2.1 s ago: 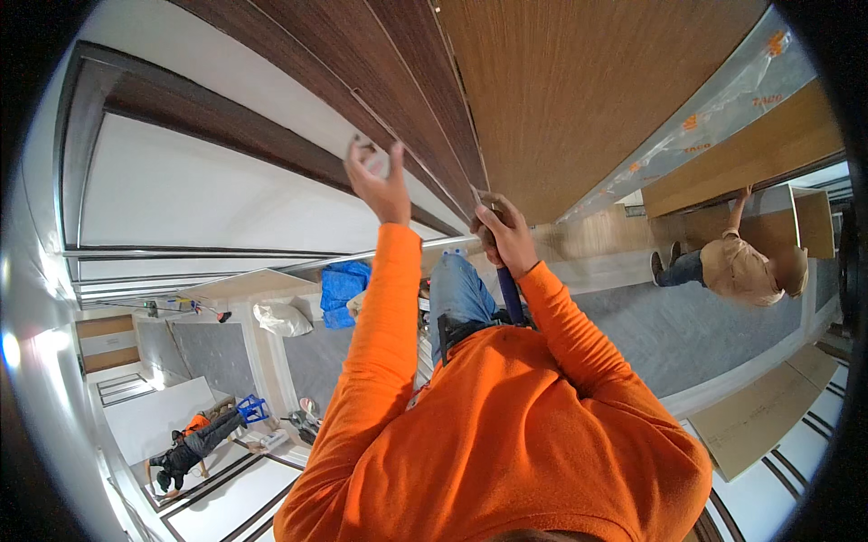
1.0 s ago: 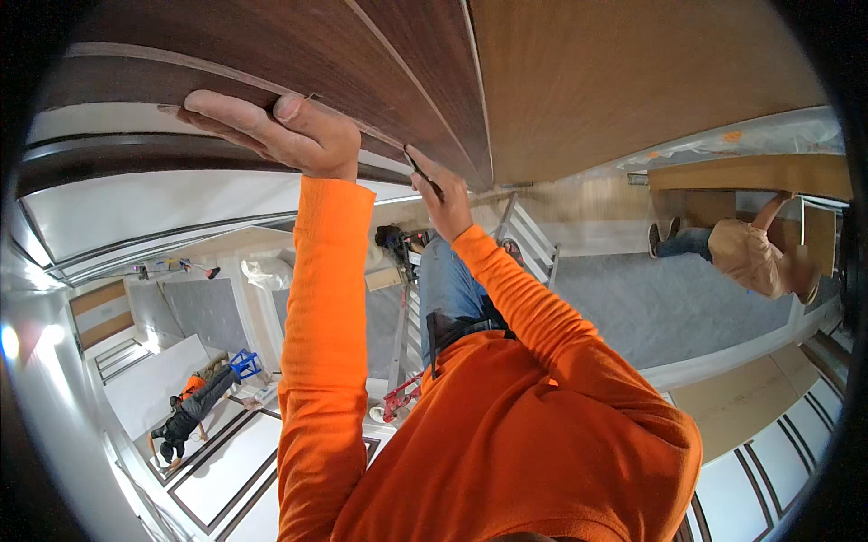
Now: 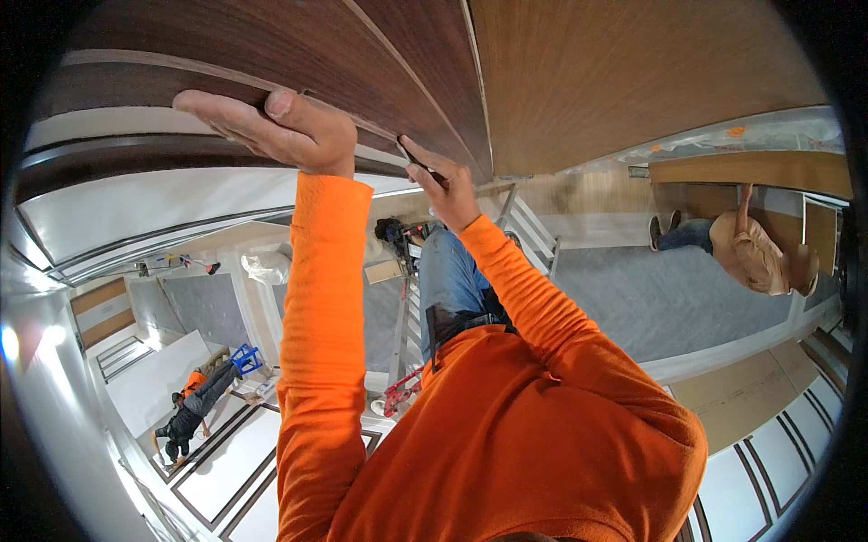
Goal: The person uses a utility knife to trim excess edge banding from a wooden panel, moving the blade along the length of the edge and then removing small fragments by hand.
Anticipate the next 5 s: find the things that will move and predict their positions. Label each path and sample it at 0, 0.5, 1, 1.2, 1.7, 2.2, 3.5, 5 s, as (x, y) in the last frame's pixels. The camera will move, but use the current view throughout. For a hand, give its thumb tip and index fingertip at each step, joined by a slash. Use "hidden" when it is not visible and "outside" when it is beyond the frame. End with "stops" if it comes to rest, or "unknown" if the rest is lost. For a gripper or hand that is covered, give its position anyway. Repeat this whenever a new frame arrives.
blue-handled chisel-like trimming blade: (437, 178) (433, 179) (428, 180) (421, 180) (402, 170) (397, 176) (380, 226) (399, 210)
right hand: (409, 170)/(406, 142) (403, 167)/(400, 140) (398, 167)/(398, 138) (389, 169)/(388, 135) (368, 160)/(361, 119) (362, 160)/(354, 117) (347, 143)/(348, 104) (361, 147)/(354, 104)

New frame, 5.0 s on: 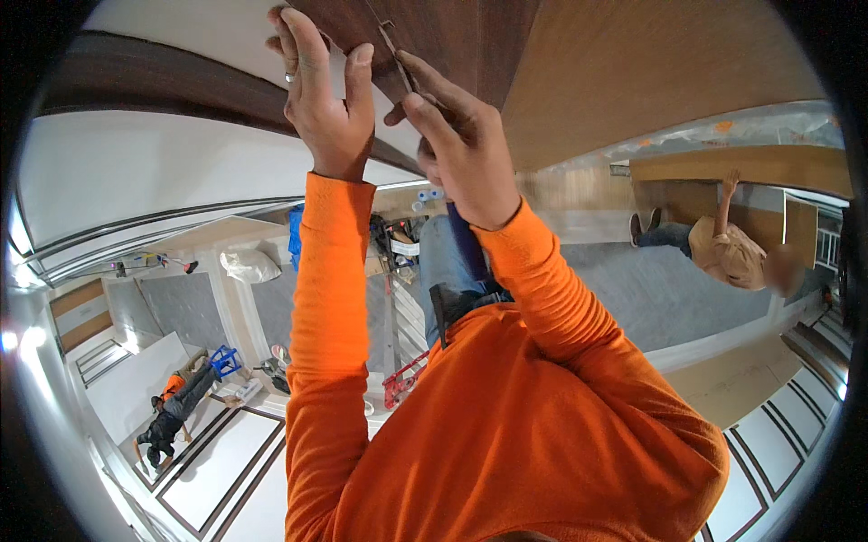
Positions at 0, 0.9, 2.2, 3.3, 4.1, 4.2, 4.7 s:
blue-handled chisel-like trimming blade: (439, 165) (423, 152) (429, 156) (440, 162) (430, 178) stops
left hand: (368, 47)/(275, 18) (363, 49)/(288, 13) (345, 51)/(264, 27) (351, 57)/(260, 32) (357, 55)/(272, 25) (360, 59)/(277, 25) (365, 60)/(280, 21)
right hand: (410, 100)/(401, 63) (397, 79)/(390, 39) (395, 85)/(381, 50) (384, 86)/(383, 52) (383, 72)/(388, 57) (383, 71)/(389, 54) (378, 63)/(378, 54)

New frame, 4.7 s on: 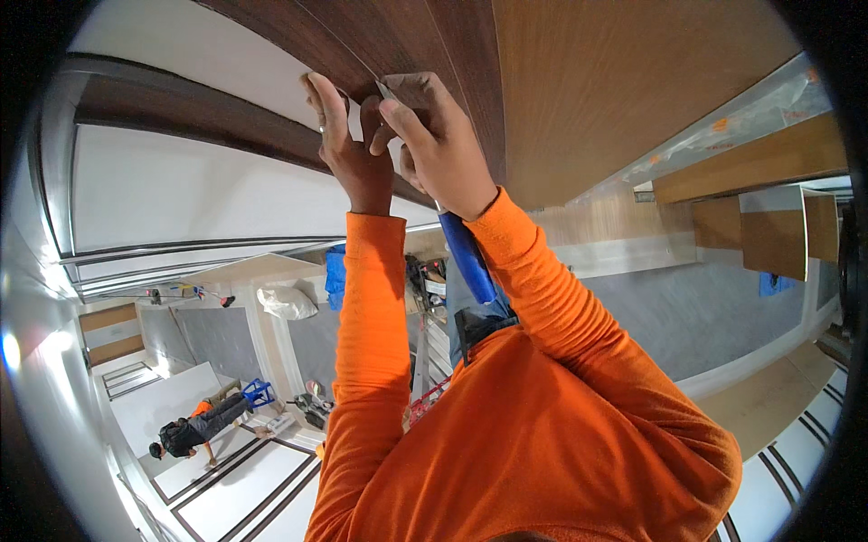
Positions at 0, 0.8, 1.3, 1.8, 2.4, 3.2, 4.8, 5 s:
blue-handled chisel-like trimming blade: (433, 194) (433, 188) (437, 193) (423, 189) (425, 182) (430, 180) (431, 171) (431, 169)
left hand: (381, 107)/(311, 76) (372, 102)/(309, 74) (371, 100)/(316, 73) (374, 99)/(318, 71) (366, 95)/(323, 69) (367, 98)/(329, 73) (364, 98)/(320, 74) (358, 100)/(308, 79)

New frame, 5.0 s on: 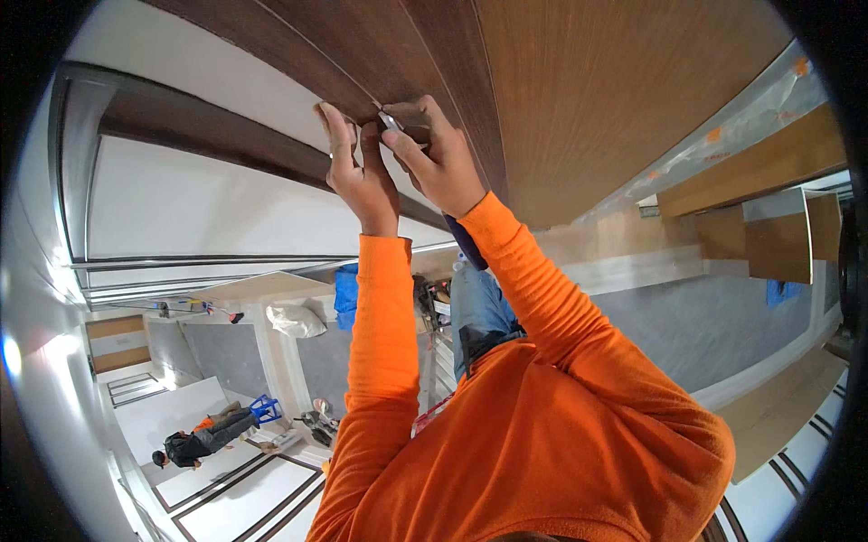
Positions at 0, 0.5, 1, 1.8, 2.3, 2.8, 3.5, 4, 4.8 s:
blue-handled chisel-like trimming blade: (431, 192) (428, 196) (427, 196) (426, 200) (422, 199) (412, 201) (425, 210) (424, 217) (433, 206)
left hand: (363, 128)/(317, 107) (367, 136)/(318, 112) (365, 139)/(316, 114) (366, 137)/(321, 113) (361, 128)/(324, 105) (369, 129)/(328, 106) (362, 136)/(321, 116) (360, 141)/(306, 126) (355, 145)/(301, 128)
right hand: (386, 139)/(392, 116) (383, 141)/(393, 121) (381, 145)/(395, 123) (376, 139)/(396, 118) (376, 133)/(385, 118) (376, 129)/(389, 113) (387, 152)/(388, 130) (384, 158)/(390, 133) (388, 159)/(391, 139)

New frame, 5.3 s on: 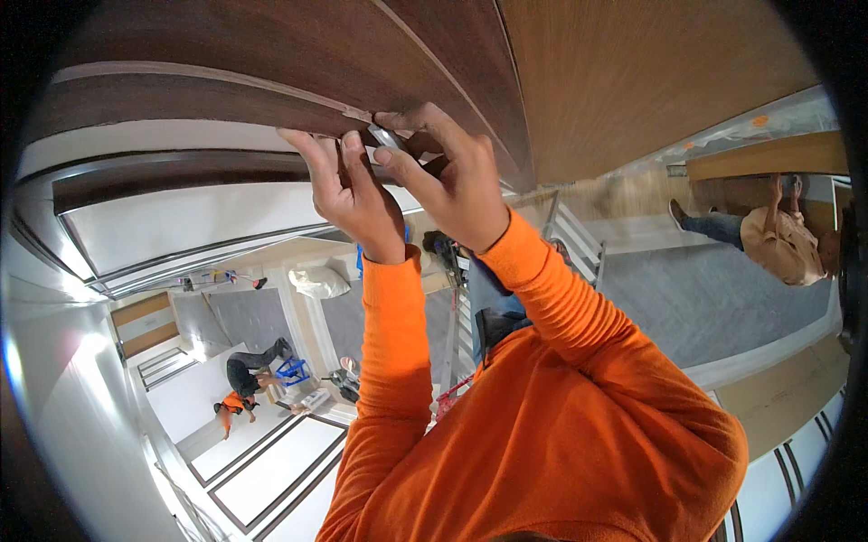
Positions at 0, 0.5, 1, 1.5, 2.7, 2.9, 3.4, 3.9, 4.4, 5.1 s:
blue-handled chisel-like trimming blade: (439, 206) (444, 217) (440, 216) (445, 215) (445, 219) (439, 220) (442, 230) (444, 216) (445, 216) (448, 226)
left hand: (349, 137)/(280, 134) (346, 131)/(280, 124) (350, 135)/(283, 129) (347, 130)/(278, 125) (350, 130)/(282, 121) (347, 130)/(279, 121) (350, 133)/(284, 123) stops

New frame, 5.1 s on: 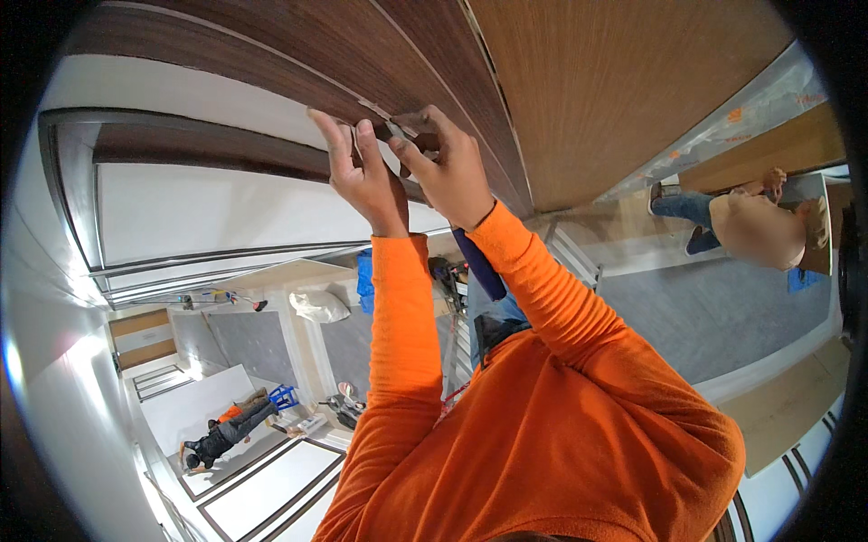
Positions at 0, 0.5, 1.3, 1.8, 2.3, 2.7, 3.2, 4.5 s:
left hand: (365, 121)/(310, 113) (384, 122)/(315, 113) (392, 128)/(316, 113) (390, 129)/(315, 113) (390, 126)/(318, 109) (393, 128)/(325, 108) (395, 128)/(322, 110) (387, 123)/(322, 107)

